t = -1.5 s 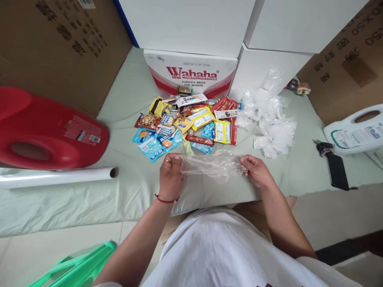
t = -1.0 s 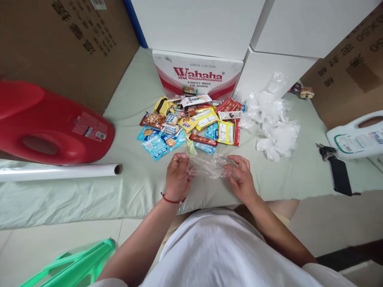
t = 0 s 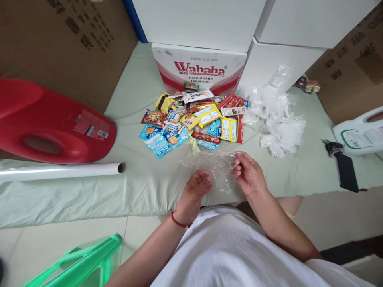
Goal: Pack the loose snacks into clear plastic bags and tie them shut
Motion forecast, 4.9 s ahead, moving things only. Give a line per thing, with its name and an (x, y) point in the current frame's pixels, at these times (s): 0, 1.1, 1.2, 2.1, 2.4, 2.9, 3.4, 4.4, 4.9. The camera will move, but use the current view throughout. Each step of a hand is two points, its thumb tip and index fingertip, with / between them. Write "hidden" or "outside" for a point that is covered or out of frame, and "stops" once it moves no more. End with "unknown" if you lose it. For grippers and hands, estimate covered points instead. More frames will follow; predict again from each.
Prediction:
clear plastic wrap sheet: (217, 167) (222, 172) (221, 173) (219, 175) (219, 177) (206, 178) (206, 184) (202, 175) (210, 189)
brown cookie packet: (154, 118) (154, 118) (154, 118) (154, 118) (154, 118) (154, 118) (154, 118) (142, 116) (205, 172)
left hand: (212, 177)/(209, 177) (208, 170)/(209, 158) (209, 171)/(208, 157) (203, 174)/(204, 159) (203, 175)/(204, 160) (188, 171)/(187, 158) (188, 168)/(186, 155) stops
right hand: (236, 152)/(236, 154) (244, 149)/(244, 148) (237, 164)/(237, 156) (244, 199)/(236, 199) (249, 207)/(245, 208) (221, 170)/(216, 158) (173, 146)/(180, 145) (149, 117)/(145, 110) (203, 180)/(197, 165)

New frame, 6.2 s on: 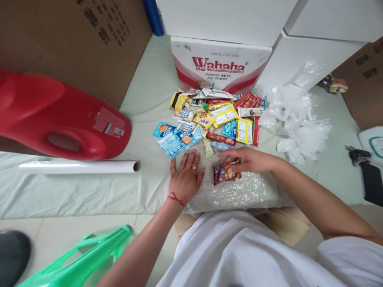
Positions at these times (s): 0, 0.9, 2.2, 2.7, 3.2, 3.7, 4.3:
clear plastic wrap sheet: (230, 187) (225, 191) (223, 176) (222, 173) (221, 171) (219, 172) (225, 172)
brown cookie packet: (223, 175) (220, 179) (224, 176) (224, 176) (215, 174) (214, 175) (221, 176)
brown cookie packet: (230, 169) (221, 175) (225, 173) (225, 173) (216, 170) (214, 172) (220, 173)
left hand: (202, 169)/(200, 154) (202, 169)/(201, 153) (188, 178)/(187, 182) (194, 171)/(190, 180) (209, 173)/(193, 155) (201, 147)/(196, 150) (205, 192)/(203, 195)
right hand: (227, 170)/(215, 158) (222, 186)/(215, 167) (256, 171)/(254, 175) (249, 190)/(237, 183) (214, 190)/(207, 176) (214, 191)/(209, 175) (225, 180)/(215, 167)

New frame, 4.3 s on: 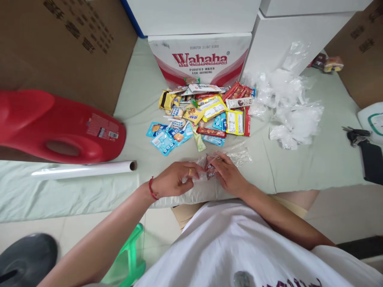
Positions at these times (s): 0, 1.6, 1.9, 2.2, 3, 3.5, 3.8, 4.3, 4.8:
clear plastic wrap sheet: (214, 163) (225, 159) (227, 156) (226, 155) (214, 175) (209, 181) (211, 176) (215, 169) (212, 167)
brown cookie packet: (210, 167) (222, 164) (223, 163) (223, 161) (215, 172) (216, 172) (215, 173) (215, 168) (213, 167)
brown cookie packet: (211, 165) (223, 163) (224, 162) (224, 160) (217, 170) (217, 170) (215, 170) (215, 166) (213, 166)
left hand: (195, 183)/(192, 186) (218, 189)/(229, 175) (218, 187)/(228, 175) (224, 185)/(230, 171) (200, 178)/(197, 173) (193, 191)/(190, 197) (205, 184)/(200, 190) (211, 169)/(213, 170) (222, 176)/(220, 164)
right hand: (216, 172)/(204, 160) (240, 142)/(241, 141) unknown

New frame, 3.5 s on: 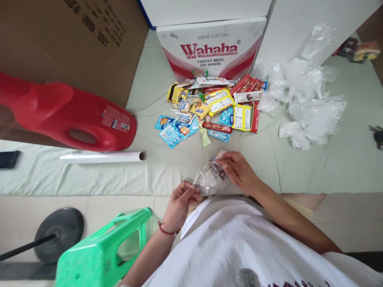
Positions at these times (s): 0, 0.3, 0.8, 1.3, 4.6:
clear plastic wrap sheet: (211, 175) (215, 171) (218, 165) (215, 164) (367, 47)
left hand: (195, 184)/(192, 189) (207, 178)/(202, 183) (213, 164)/(216, 165) (224, 172)/(224, 159) unknown
right hand: (224, 167)/(214, 162) (222, 172)/(214, 164) (221, 181)/(213, 171) (240, 169)/(229, 158) (275, 102)/(274, 94)

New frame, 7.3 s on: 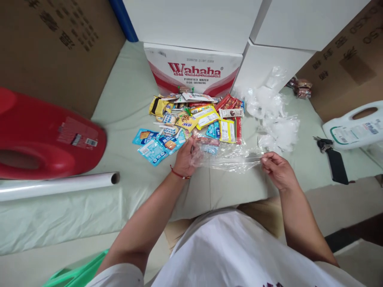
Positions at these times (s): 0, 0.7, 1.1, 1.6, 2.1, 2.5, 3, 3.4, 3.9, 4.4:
clear plastic wrap sheet: (227, 158) (211, 159) (216, 179) (220, 181) (213, 182) (219, 180) (218, 180) (222, 177) (223, 178) (217, 180)
left hand: (194, 134)/(196, 147) (195, 143)/(196, 153) (187, 152)/(187, 155) (212, 185)/(221, 166) (180, 161)/(183, 167) (186, 171)/(187, 166) (173, 178)/(160, 174) (203, 173)/(203, 162) (201, 171)/(198, 156) (196, 172)/(196, 158)
right hand: (263, 159)/(264, 158) (222, 162)/(219, 165) (223, 203)/(222, 206) (218, 200)/(218, 201) (246, 204)/(241, 201) (228, 154)/(231, 146) (236, 145)/(235, 146) (238, 139)/(235, 139) (262, 212)/(251, 203) (249, 191)/(237, 183)

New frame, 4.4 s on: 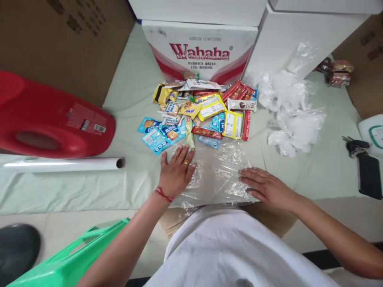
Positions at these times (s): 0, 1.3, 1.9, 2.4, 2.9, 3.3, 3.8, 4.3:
yellow and white snack packet: (211, 106) (218, 64) (207, 89) (207, 89) (207, 89) (207, 89) (207, 89) hidden
yellow and black snack packet: (162, 95) (162, 95) (162, 95) (161, 75) (165, 84) (167, 91) (172, 92) (177, 92)
right hand: (248, 191)/(237, 180) (211, 72)/(216, 77) (179, 80)/(180, 76) (161, 89)/(164, 79) unknown

